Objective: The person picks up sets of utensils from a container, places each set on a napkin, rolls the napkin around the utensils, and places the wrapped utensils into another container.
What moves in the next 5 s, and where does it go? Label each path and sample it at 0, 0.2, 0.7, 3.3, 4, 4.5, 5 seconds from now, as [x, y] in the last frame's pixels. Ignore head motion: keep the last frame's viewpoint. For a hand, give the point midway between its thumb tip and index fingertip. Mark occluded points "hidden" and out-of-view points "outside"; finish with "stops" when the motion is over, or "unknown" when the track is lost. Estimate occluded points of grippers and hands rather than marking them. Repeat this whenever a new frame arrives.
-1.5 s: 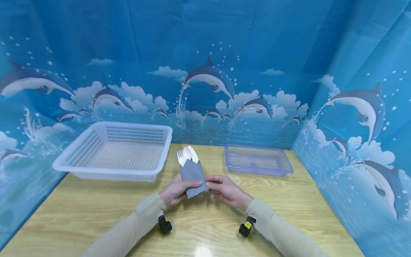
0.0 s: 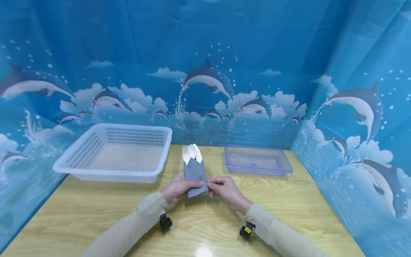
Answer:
gray napkin-wrapped white utensil set: [195, 172] [196, 171] [193, 163] hidden hidden [151, 161] [151, 162]
left hand: [201, 179] [202, 179] [195, 172] unknown
right hand: [205, 184] [203, 186] [199, 177] [166, 174] [157, 178] [158, 178] [160, 176]

